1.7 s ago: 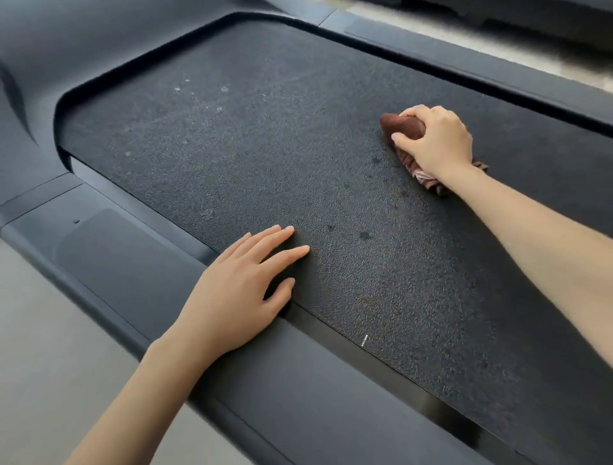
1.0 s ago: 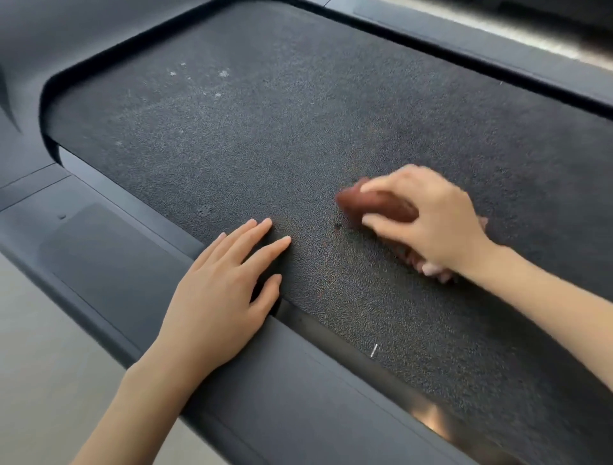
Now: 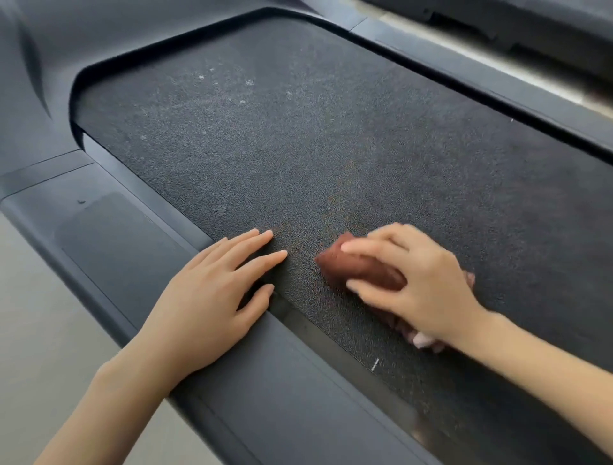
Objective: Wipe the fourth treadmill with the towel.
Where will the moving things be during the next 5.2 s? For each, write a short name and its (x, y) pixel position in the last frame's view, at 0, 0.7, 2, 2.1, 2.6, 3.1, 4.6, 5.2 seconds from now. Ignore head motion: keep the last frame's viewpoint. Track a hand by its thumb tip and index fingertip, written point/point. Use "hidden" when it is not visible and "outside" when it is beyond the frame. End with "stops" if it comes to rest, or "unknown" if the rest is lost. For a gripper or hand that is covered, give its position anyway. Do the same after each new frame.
brown towel: (378, 276) (389, 281) (375, 328) (349, 304) (269, 224) (205, 188) (305, 174) (278, 171)
left hand: (272, 282)/(285, 255) (271, 282)/(285, 254) (255, 297)/(274, 265) (243, 291)/(264, 262) (170, 190)/(183, 160) (167, 194)/(183, 153) (211, 184)/(233, 157) (214, 192)/(230, 169)
right hand: (350, 281)/(344, 248) (365, 284)/(363, 252) (350, 333)/(341, 302) (321, 312)/(315, 280) (236, 232)/(248, 207) (177, 189)/(191, 169) (278, 172)/(284, 155) (256, 173)/(262, 153)

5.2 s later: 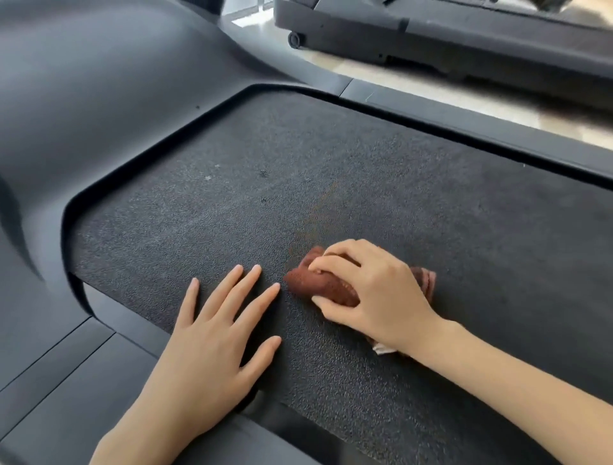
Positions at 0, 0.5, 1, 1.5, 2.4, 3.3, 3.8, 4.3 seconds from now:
brown towel: (340, 290) (462, 222) (338, 242) (199, 411) (218, 253) (231, 289) (35, 291) (119, 283)
left hand: (277, 338)/(277, 291) (277, 338)/(277, 291) (251, 326)/(268, 274) (86, 313)/(129, 277) (122, 342)/(136, 281) (121, 452)/(167, 389) outside/(106, 408) (54, 438)/(105, 392)
right hand: (316, 297)/(315, 269) (439, 211)/(444, 196) (316, 241)/(320, 217) (153, 443)/(146, 397) (189, 260)/(191, 237) (215, 304)/(197, 273) (7, 311)/outside (100, 302)/(79, 283)

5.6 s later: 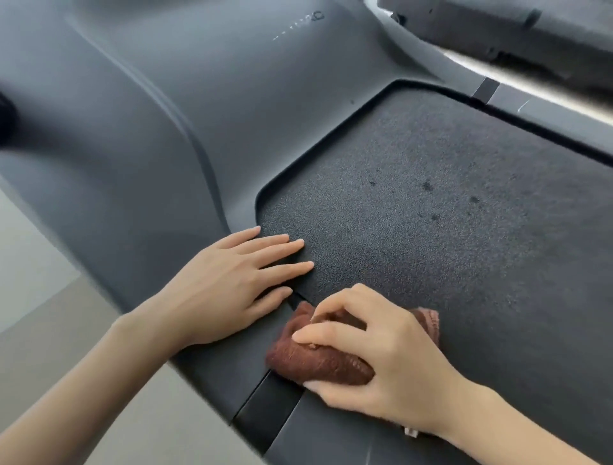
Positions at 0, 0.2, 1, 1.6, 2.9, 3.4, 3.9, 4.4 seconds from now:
brown towel: (340, 362) (340, 418) (373, 238) (412, 273) (331, 221) (375, 159) (374, 203) (417, 140)
left hand: (290, 286)/(308, 264) (288, 287)/(302, 268) (298, 294)/(312, 266) (345, 297)/(338, 256) (334, 306)/(349, 282) (337, 306)/(353, 285) (338, 268)/(348, 238) (337, 250)/(337, 219)
right hand: (304, 373)/(300, 335) (308, 428)/(303, 394) (347, 232)/(352, 210) (387, 271)/(387, 248) (308, 233)/(299, 212) (355, 154)/(356, 135) (355, 210)/(350, 181) (395, 127)/(408, 114)

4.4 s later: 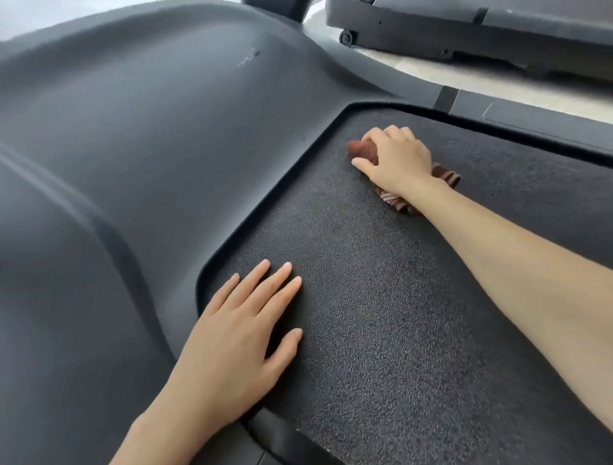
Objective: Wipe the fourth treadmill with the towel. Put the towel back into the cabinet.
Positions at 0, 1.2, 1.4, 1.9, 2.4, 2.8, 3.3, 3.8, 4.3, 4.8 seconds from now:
brown towel: (381, 168) (424, 331) (544, 235) (404, 362) (302, 334) outside outside hidden hidden hidden
left hand: (300, 332)/(299, 284) (318, 347)/(317, 298) (319, 347)/(317, 295) (277, 321)/(269, 289) (187, 307)/(213, 275) (196, 337)/(227, 303) outside unknown
right hand: (354, 158)/(366, 141) (405, 345)/(387, 295) (514, 223)/(523, 193) (380, 375)/(367, 323) (271, 341)/(272, 296) outside/(210, 456) outside unknown

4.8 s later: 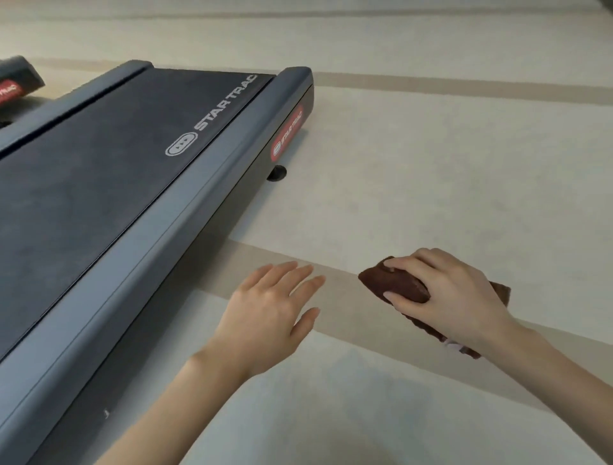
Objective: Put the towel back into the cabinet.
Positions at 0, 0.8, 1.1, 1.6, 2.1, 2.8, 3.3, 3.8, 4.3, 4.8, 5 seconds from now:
brown towel: (412, 290) outside hidden hidden hidden hidden hidden hidden outside outside outside
left hand: (310, 314)/(313, 282) (571, 22)/(528, 58) unknown
right hand: (391, 297)/(389, 270) outside unknown

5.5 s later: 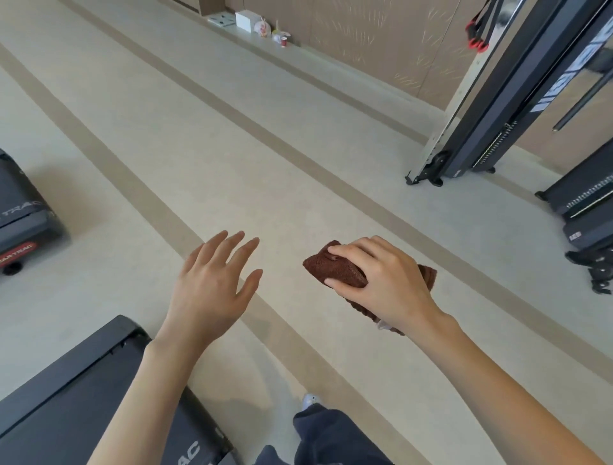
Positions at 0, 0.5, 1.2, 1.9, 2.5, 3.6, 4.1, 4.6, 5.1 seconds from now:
brown towel: (351, 275) (356, 192) (302, 101) (281, 48) (257, 25) outside outside outside outside
left hand: (258, 268)/(253, 243) (293, 197)/(288, 185) (251, 101)/(252, 99) (244, 41)/(242, 45) (228, 18)/(227, 24) outside outside outside outside
right hand: (330, 279)/(333, 251) (339, 193)/(340, 177) (288, 104)/(293, 93) (271, 50)/(274, 43) (248, 27)/(250, 22) outside outside outside outside

